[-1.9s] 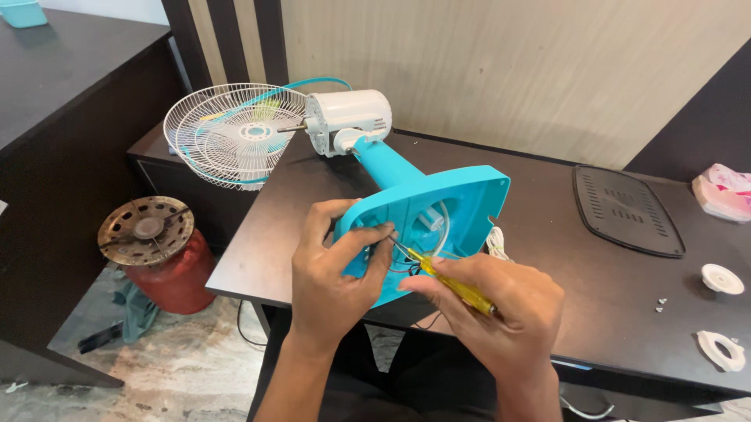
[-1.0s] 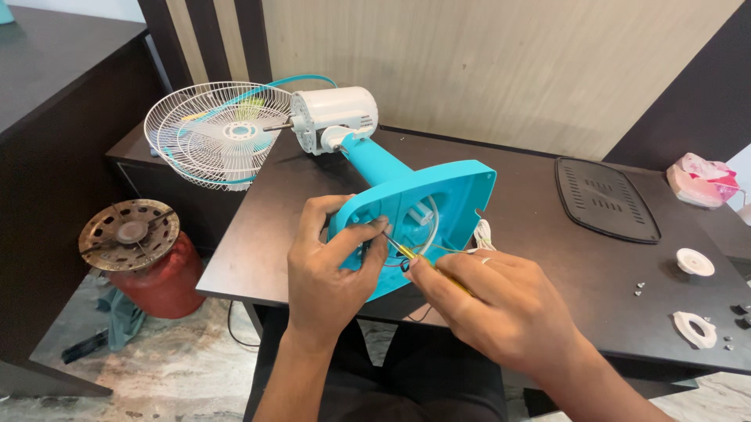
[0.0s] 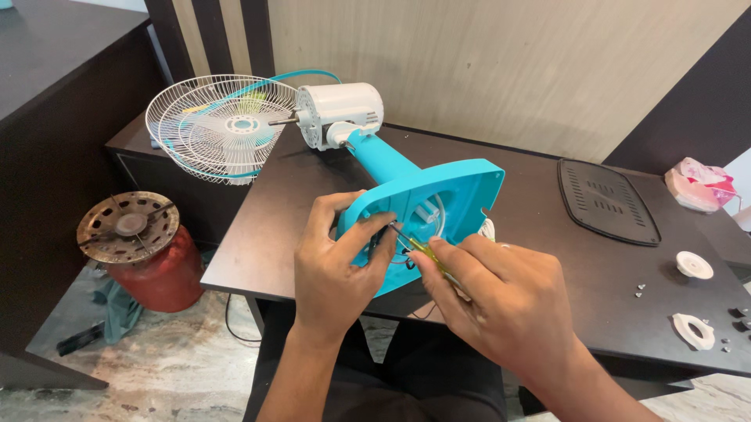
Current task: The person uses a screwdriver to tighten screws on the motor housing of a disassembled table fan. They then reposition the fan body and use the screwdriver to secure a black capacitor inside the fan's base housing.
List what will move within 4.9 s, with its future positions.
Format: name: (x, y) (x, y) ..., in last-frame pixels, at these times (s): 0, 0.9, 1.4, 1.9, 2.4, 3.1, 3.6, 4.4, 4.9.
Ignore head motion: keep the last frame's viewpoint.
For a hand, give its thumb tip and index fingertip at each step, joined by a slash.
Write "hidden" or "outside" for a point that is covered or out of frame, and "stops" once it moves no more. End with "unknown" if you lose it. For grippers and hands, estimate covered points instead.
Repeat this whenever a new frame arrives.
yellow-handled screwdriver: (432, 257) (426, 253) (416, 245) (413, 244) (407, 243) (434, 264) (440, 260) (416, 248) (416, 247)
right hand: (418, 265)/(432, 247) (419, 268)/(435, 248) (414, 278)/(425, 245) (420, 276)/(421, 241) (423, 286)/(416, 249) (419, 278)/(426, 249) (417, 263)/(425, 240) (412, 263)/(424, 257) (414, 266)/(426, 256)

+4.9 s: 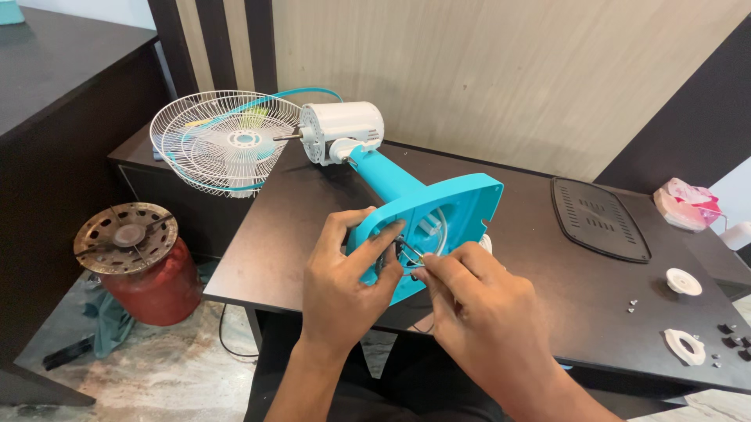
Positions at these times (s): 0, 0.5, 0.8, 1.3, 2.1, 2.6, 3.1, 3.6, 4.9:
yellow-handled screwdriver: (420, 259) (435, 270) (442, 271) (441, 275) (436, 272) (444, 274) (440, 278) (445, 275) (433, 273)
left hand: (394, 255)/(398, 220) (392, 255)/(399, 220) (391, 256)/(398, 218) (396, 253)/(402, 219) (396, 255)/(402, 221) (395, 254)/(401, 222) (395, 254)/(403, 223) (394, 253)/(402, 225) (398, 255)/(404, 236)
right hand: (418, 278)/(429, 267) (417, 279)/(428, 265) (416, 274)/(427, 254) (418, 276)/(433, 262) (421, 275)/(430, 261) (422, 275)/(432, 261) (414, 286)/(435, 262) (421, 273)/(439, 266) (444, 293)/(441, 270)

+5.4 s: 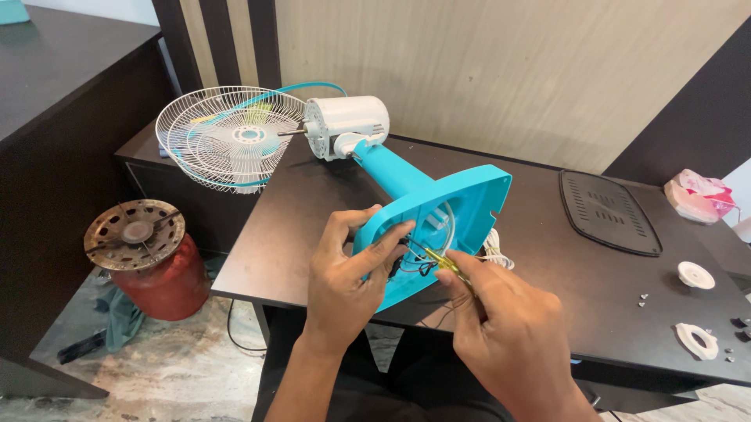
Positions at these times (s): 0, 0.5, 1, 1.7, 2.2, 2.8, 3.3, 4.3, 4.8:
yellow-handled screwdriver: (446, 265) (448, 269) (455, 283) (452, 278) (454, 277) (453, 278) (426, 258) (451, 298) hidden
right hand: (443, 276)/(450, 254) (444, 281)/(449, 253) (431, 278)/(442, 267) (430, 280)/(436, 260) (432, 276)/(431, 271) (427, 273)/(431, 258) (425, 275)/(429, 257) (436, 306)/(432, 296) (436, 378)/(439, 377)

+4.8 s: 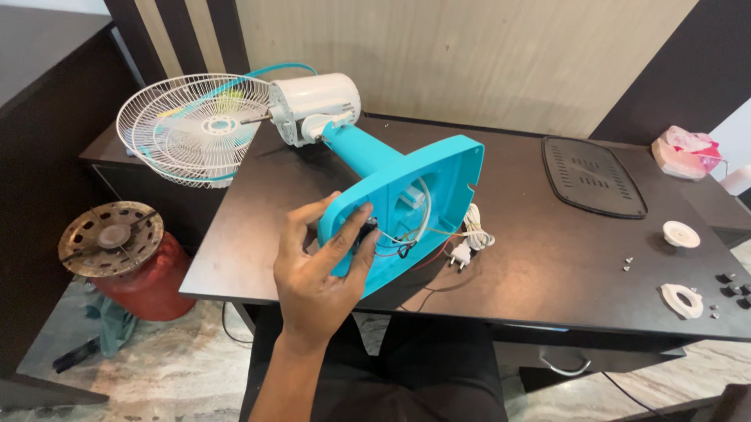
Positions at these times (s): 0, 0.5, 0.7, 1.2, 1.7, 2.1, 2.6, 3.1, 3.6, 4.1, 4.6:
yellow-handled screwdriver: hidden hidden hidden (416, 357) (384, 314) (372, 312) (366, 315) (367, 315) (368, 314) (381, 318) (392, 324)
left hand: (379, 235)/(368, 204) (380, 234)/(371, 202) (380, 234)/(370, 202) (354, 264)/(358, 234) (342, 259)/(349, 233) (344, 260)/(347, 232) (339, 264)/(344, 231) (343, 262)/(346, 233) (345, 261)/(339, 234) (350, 257)/(260, 214) (365, 251)/(322, 222)
right hand: (413, 360)/(417, 358) (424, 352)/(422, 363) (429, 338)/(424, 354) (426, 282)/(418, 304) (363, 271)/(348, 271) (352, 274)/(344, 275) (361, 270)/(354, 274) (369, 270)/(354, 277) (363, 269)/(353, 278) (371, 281)/(360, 271) (379, 282)/(360, 266)

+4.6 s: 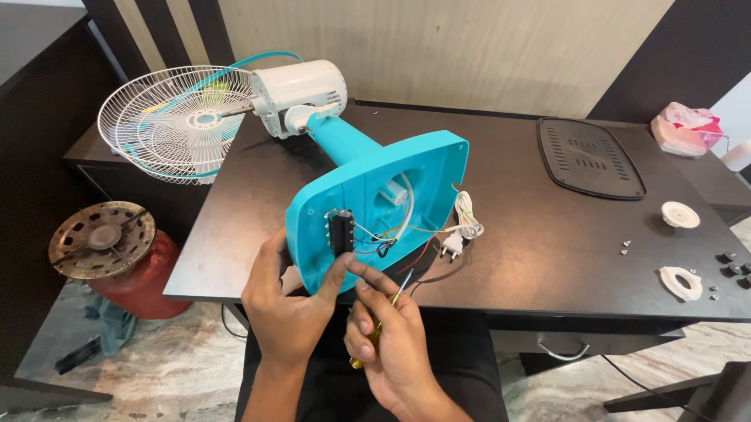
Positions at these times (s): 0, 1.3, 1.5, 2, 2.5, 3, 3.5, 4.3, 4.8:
yellow-handled screwdriver: (379, 326) (622, 226) (590, 218) (491, 264) (459, 291) (468, 247) (483, 300) (386, 282) (381, 284)
white power cord with plug: (464, 224) (464, 224) (464, 224) (448, 244) (447, 257) (434, 246) (453, 241) stops
small silver screw: (623, 251) hidden hidden hidden hidden hidden hidden (332, 267) (328, 269)
left hand: (347, 253)/(301, 225) (356, 251)/(331, 214) (355, 252)/(330, 213) (351, 255)/(327, 216) (353, 250)/(328, 225) (350, 245)/(317, 222) (332, 252)/(303, 226) (335, 256)/(318, 229) (334, 257)/(319, 229)
right hand: (364, 283)/(346, 267) (596, 229)/(609, 233) (569, 223)/(582, 227) (467, 244)/(468, 244) (430, 257)/(441, 255) (437, 226)/(445, 230) (431, 264)/(434, 261) (347, 265)/(348, 254) (344, 266)/(346, 255)

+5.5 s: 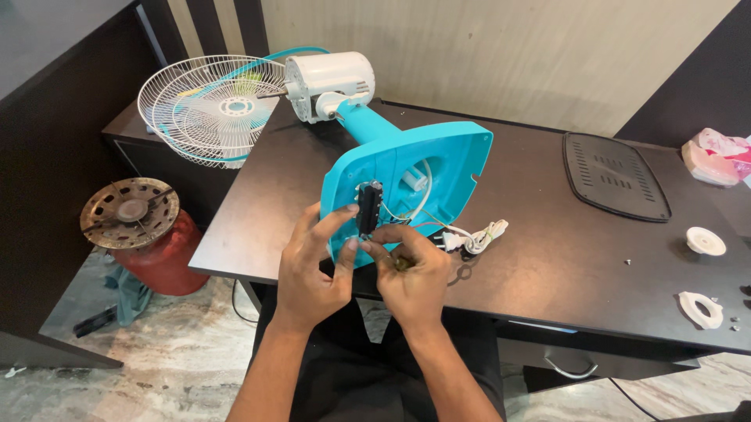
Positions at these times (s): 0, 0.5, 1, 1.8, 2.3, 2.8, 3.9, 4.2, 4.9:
yellow-handled screwdriver: (401, 263) (392, 278) (389, 273) (384, 275) (385, 279) (383, 280) (381, 276) (382, 283) (377, 278)

